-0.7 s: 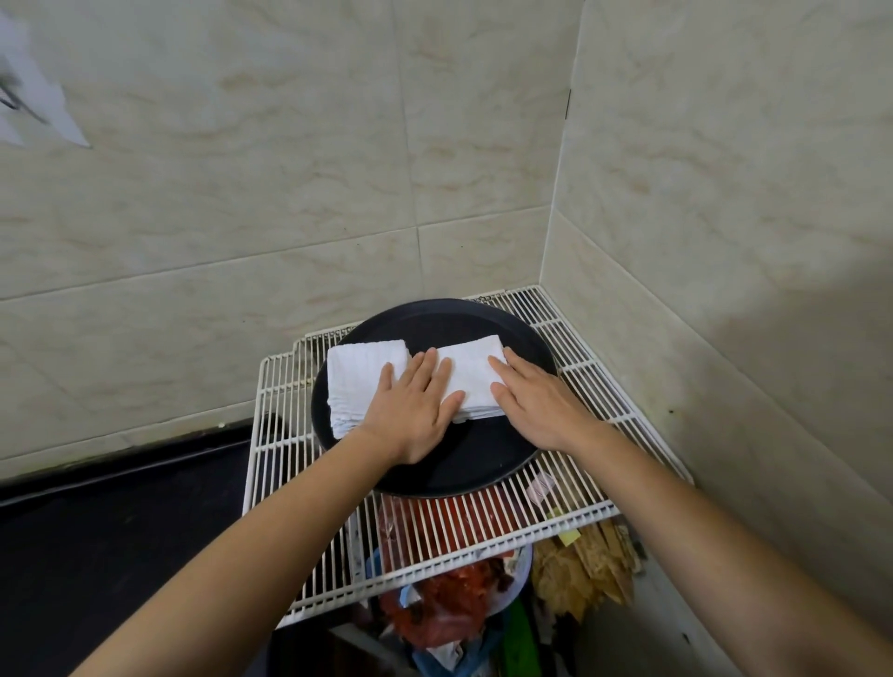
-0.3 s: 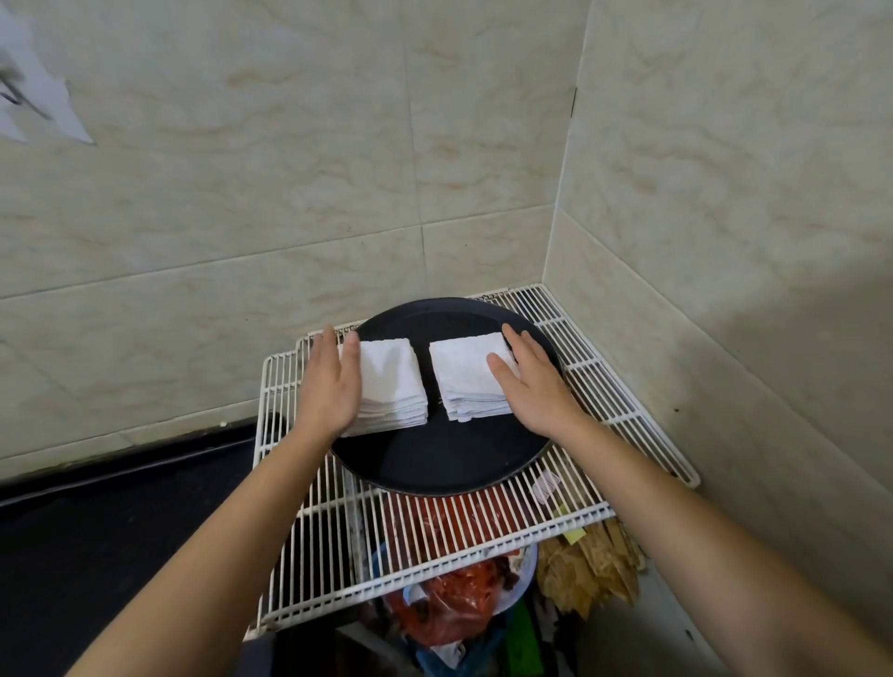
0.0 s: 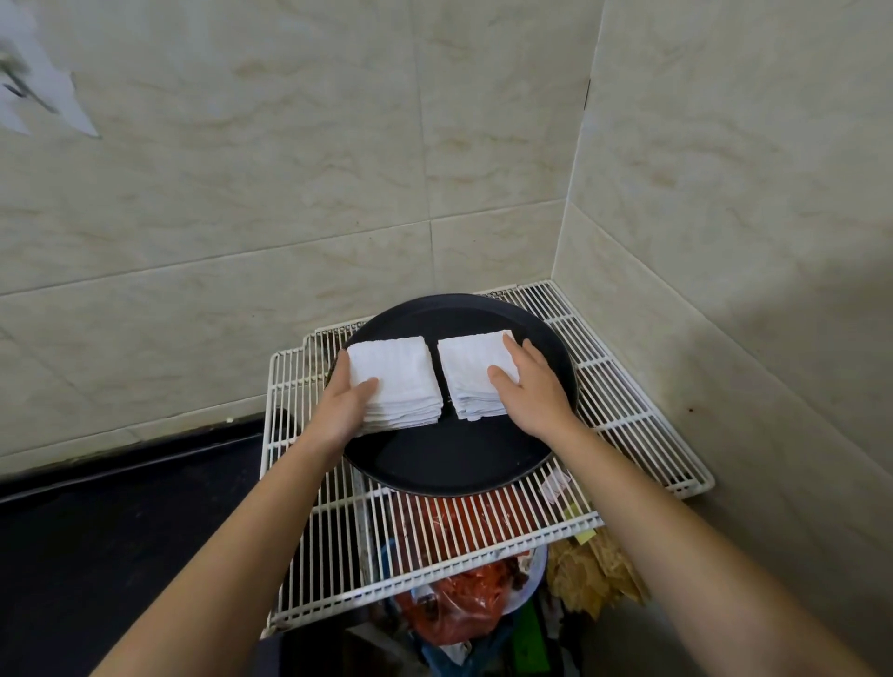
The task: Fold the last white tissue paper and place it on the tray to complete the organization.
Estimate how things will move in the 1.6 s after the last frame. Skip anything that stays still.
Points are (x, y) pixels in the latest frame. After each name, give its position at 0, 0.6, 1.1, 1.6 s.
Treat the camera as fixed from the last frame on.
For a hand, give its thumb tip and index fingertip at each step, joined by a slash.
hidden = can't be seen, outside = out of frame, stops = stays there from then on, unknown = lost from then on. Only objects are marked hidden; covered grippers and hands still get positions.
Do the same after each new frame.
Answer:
left hand: (375, 379)/(359, 347) (371, 378)/(358, 352) (387, 429)/(348, 352) (430, 461)/(426, 435)
right hand: (494, 366)/(507, 335) (486, 372)/(492, 343) (484, 416)/(494, 353) (477, 432)/(463, 420)

